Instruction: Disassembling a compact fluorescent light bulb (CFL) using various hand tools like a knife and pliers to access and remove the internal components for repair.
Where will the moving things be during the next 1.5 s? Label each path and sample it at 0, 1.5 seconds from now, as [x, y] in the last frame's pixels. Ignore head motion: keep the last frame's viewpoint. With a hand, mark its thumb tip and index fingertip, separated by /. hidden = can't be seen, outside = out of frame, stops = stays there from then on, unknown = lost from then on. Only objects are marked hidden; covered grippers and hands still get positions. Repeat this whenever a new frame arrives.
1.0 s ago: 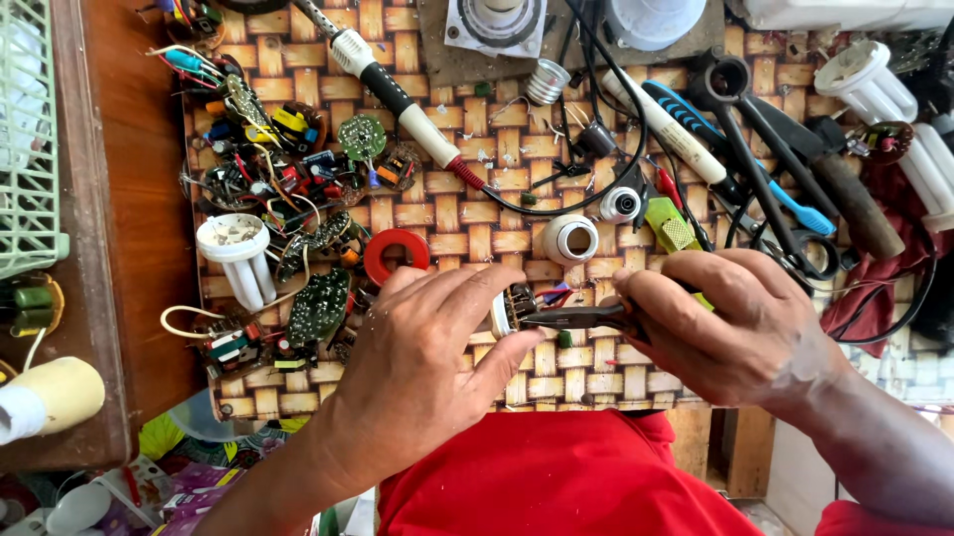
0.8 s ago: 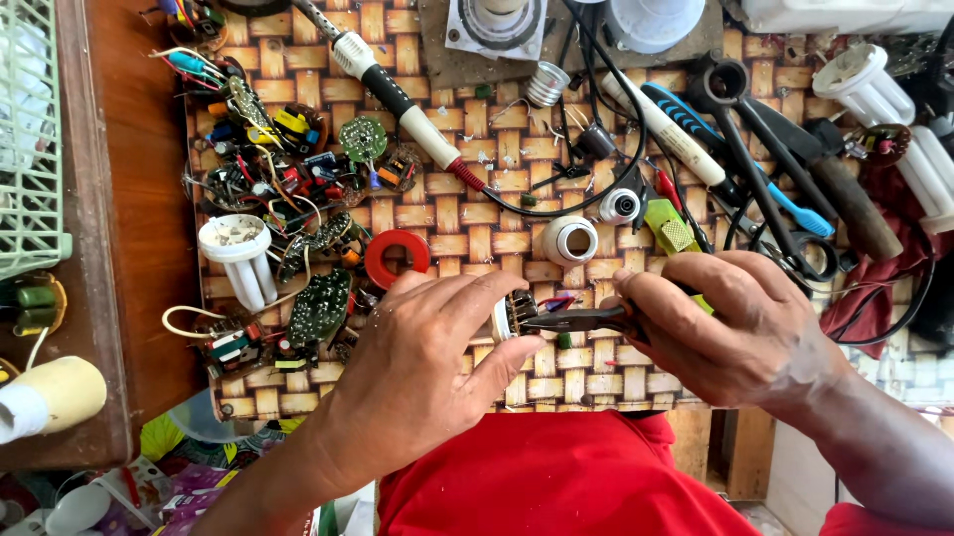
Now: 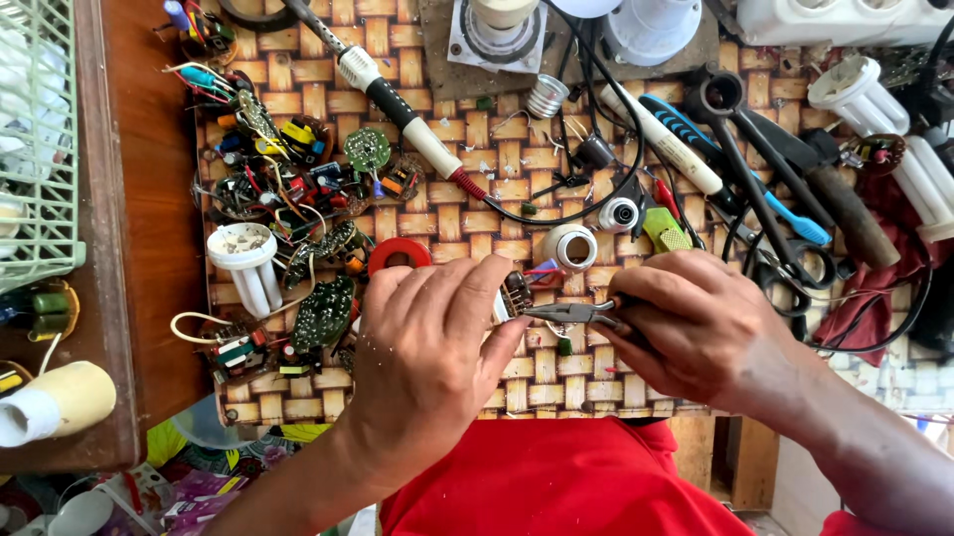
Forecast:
white CFL bulb assembly with exposed circuit board: [511, 296] [534, 315]
needle-nose pliers: [581, 313] [611, 324]
left hand: [527, 314]/[505, 257] [564, 336]/[538, 280]
right hand: [596, 330]/[610, 310] [628, 336]/[650, 311]

